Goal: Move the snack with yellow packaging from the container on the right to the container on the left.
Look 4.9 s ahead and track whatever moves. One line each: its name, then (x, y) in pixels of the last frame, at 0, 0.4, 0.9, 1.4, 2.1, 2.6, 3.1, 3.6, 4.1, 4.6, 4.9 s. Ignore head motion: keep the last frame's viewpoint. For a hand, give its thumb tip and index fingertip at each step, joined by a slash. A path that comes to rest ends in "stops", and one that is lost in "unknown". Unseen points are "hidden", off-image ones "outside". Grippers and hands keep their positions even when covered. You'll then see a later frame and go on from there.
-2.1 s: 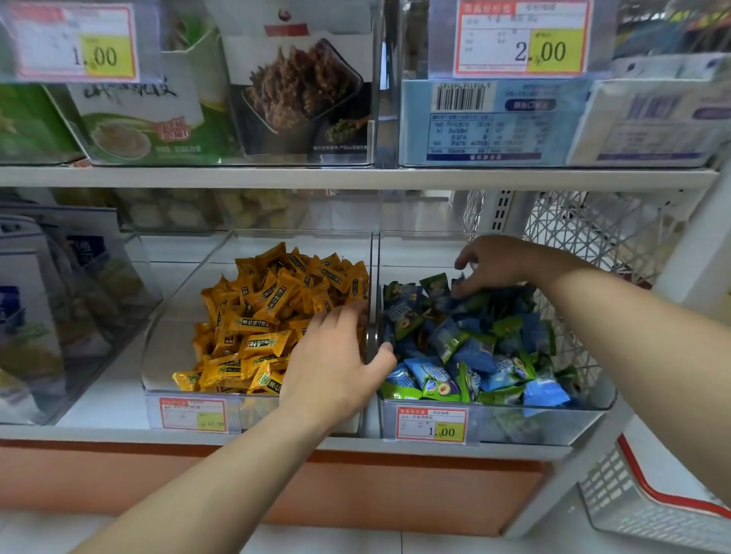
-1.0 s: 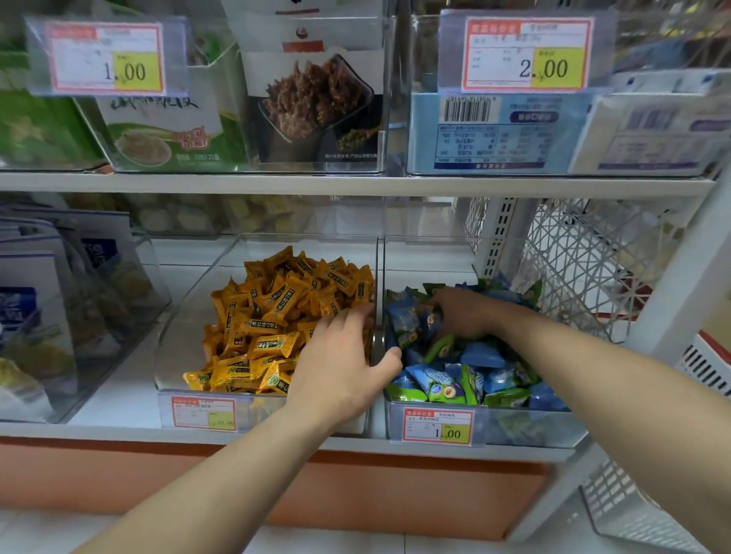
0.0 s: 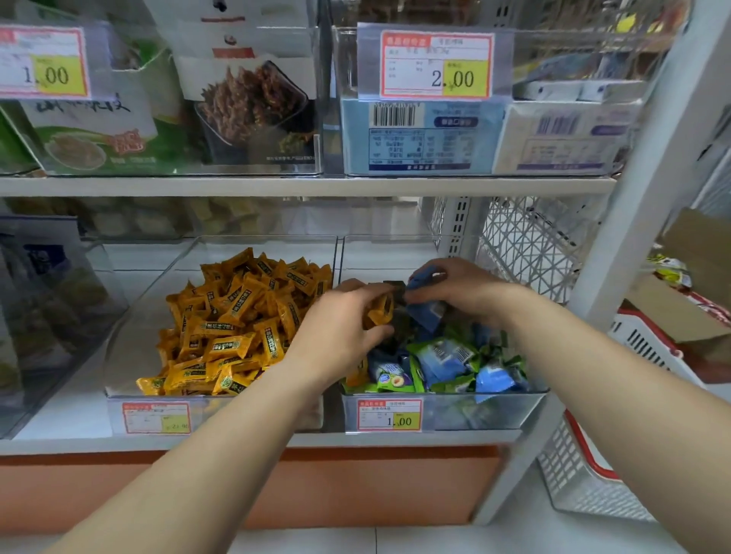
yellow snack packet: (382, 311) (369, 323) (355, 284) (279, 297) hidden hidden hidden hidden hidden hidden hidden
yellow snack packet: (359, 375) (359, 375) (359, 375) (359, 355) hidden hidden hidden hidden hidden hidden hidden
left hand: (391, 323)/(395, 280) (377, 336)/(394, 289) (361, 293)/(357, 272) (296, 300)/(282, 253) (301, 276)/(280, 245) (351, 326)/(334, 284) stops
right hand: (400, 298)/(405, 285) (385, 317)/(371, 269) (367, 295)/(356, 299) (352, 344)/(344, 317) (408, 255)/(404, 253) (398, 333)/(406, 294) (392, 332)/(394, 323) (394, 258)/(401, 267) (402, 313)/(413, 297) (385, 325)/(396, 314) (393, 323)/(400, 317)

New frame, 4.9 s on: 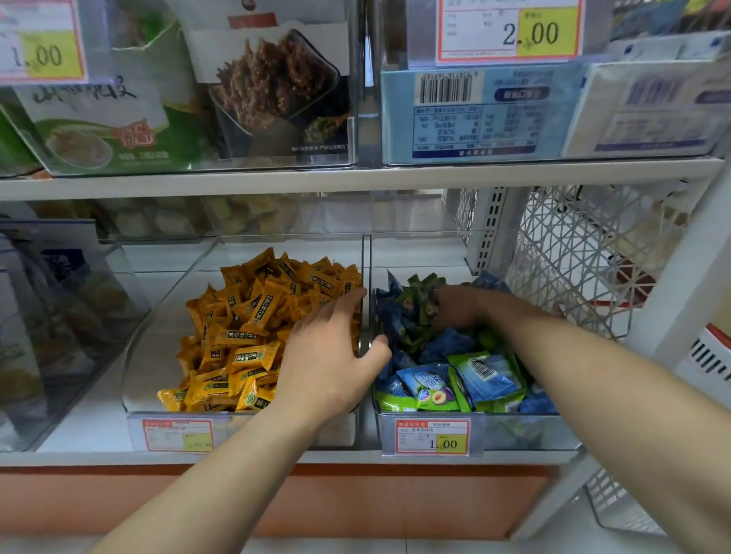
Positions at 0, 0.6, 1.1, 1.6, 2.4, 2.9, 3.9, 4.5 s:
yellow snack packet: hidden (423, 295) (416, 319) hidden hidden hidden hidden hidden
yellow snack packet: hidden hidden hidden hidden hidden hidden (469, 377) (418, 303)
left hand: (384, 332)/(364, 284) (399, 331)/(378, 280) (429, 325)/(428, 298) (315, 287)/(303, 262) (498, 395)/(488, 352) (456, 354)/(453, 323) (453, 390)/(446, 345) (428, 319)/(414, 310)
right hand: (424, 326)/(431, 319) (435, 310)/(419, 307) (447, 319)/(428, 305) (505, 329)/(488, 307) (546, 460)/(520, 399) (497, 372)/(467, 366) (470, 385)/(465, 374) (459, 372)/(466, 381)

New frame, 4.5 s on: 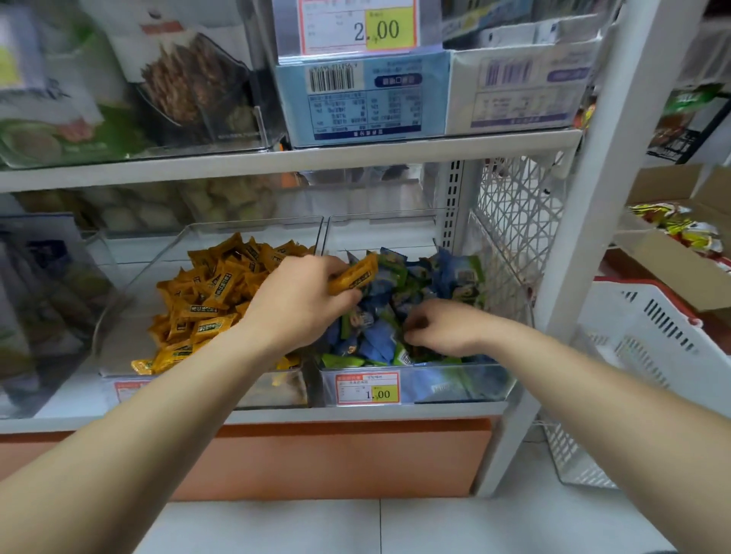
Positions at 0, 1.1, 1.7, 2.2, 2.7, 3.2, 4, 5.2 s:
yellow snack packet: (355, 274) (342, 291) (348, 278) (354, 269) (268, 259) hidden hidden hidden
yellow snack packet: hidden (398, 329) (416, 305) (382, 284) hidden hidden hidden hidden
yellow snack packet: hidden hidden (452, 343) (452, 343) (439, 332) (427, 322) (418, 278) (351, 289)
yellow snack packet: hidden hidden hidden hidden hidden hidden (380, 345) (341, 266)
left hand: (363, 287)/(354, 281) (357, 300)/(343, 271) (358, 284)/(343, 258) (363, 270)/(362, 264) (271, 266)/(260, 240) (276, 276)/(259, 245) (368, 304)/(360, 270) (345, 262)/(339, 255)
right hand: (402, 337)/(411, 345) (402, 308)/(404, 299) (412, 283)/(423, 276) (385, 253)/(387, 254) (437, 326)/(444, 331) (447, 298)/(429, 291) (407, 289)/(415, 275) (368, 268)/(369, 266)

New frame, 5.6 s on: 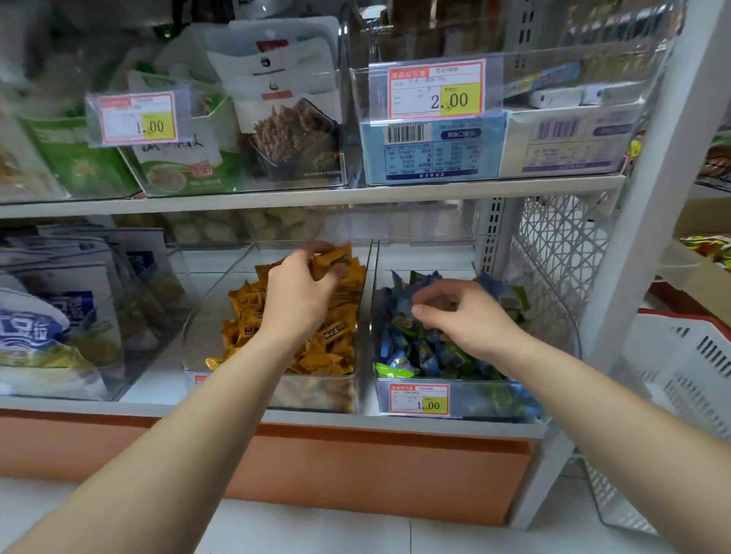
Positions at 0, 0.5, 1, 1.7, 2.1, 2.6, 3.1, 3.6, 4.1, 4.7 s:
left hand: (340, 260)/(332, 244) (387, 318)/(367, 282) (377, 330)/(365, 288) (378, 329)/(363, 282) (378, 331)/(363, 285) (378, 331)/(363, 286) (377, 331)/(362, 285) (376, 333)/(363, 287) (436, 343)/(435, 326) (461, 366)/(451, 341)
right hand: (410, 306)/(411, 301) (426, 328)/(413, 320) (407, 353)/(410, 338) (386, 376)/(382, 348) (388, 390)/(387, 342) (407, 309)/(409, 280) (390, 408)/(401, 407) (424, 352)/(417, 340) (478, 345)/(474, 342) (476, 361)/(467, 368)

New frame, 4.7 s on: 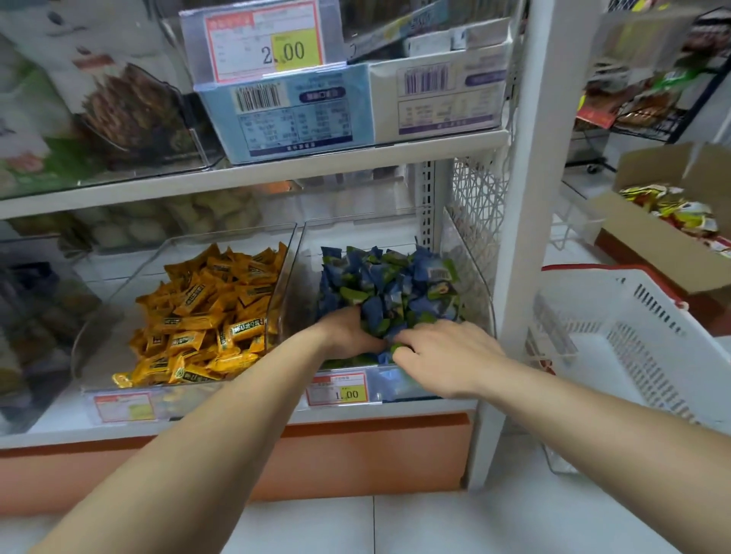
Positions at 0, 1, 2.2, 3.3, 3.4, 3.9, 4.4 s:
left hand: (393, 348)/(385, 322) (365, 342)/(357, 290) (282, 265)/(278, 248) (430, 336)/(425, 329) (407, 339)/(399, 335) (419, 352)/(411, 329) (415, 352)/(412, 348)
right hand: (396, 344)/(394, 350) (396, 340)/(398, 316) (373, 321)/(371, 296) (456, 391)/(443, 354) (455, 390)/(442, 353) (451, 382)/(438, 351) (448, 379)/(439, 355)

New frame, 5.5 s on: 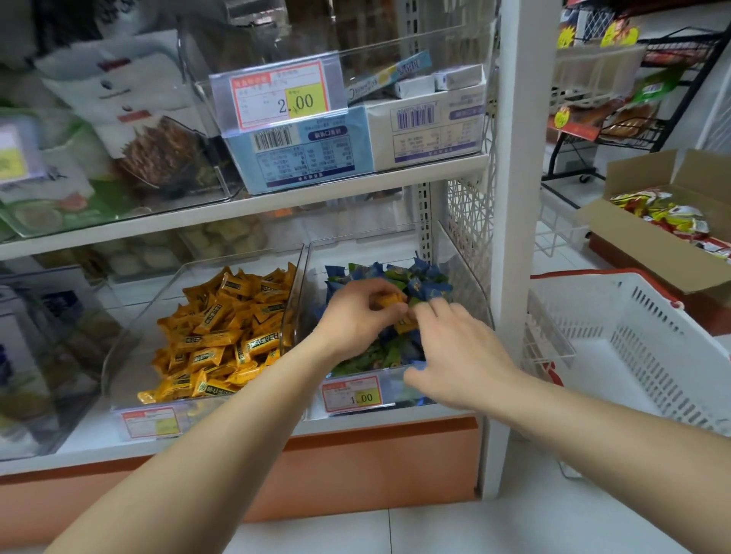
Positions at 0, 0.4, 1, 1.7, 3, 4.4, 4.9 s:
yellow snack packet: (394, 306) (279, 298) hidden hidden hidden hidden hidden
yellow snack packet: hidden hidden hidden hidden hidden (405, 297) (380, 303)
left hand: (404, 304)/(404, 297) (301, 296)/(302, 290) (351, 366)/(347, 345) (350, 352)/(350, 353) (365, 305)/(351, 288) (401, 301)/(410, 277) (399, 303)/(394, 298)
right hand: (402, 366)/(410, 316) (330, 334)/(325, 311) (389, 359)/(396, 318) (395, 315)/(390, 286) (430, 406)/(441, 379) (404, 326)/(414, 299) (405, 306)/(398, 295)

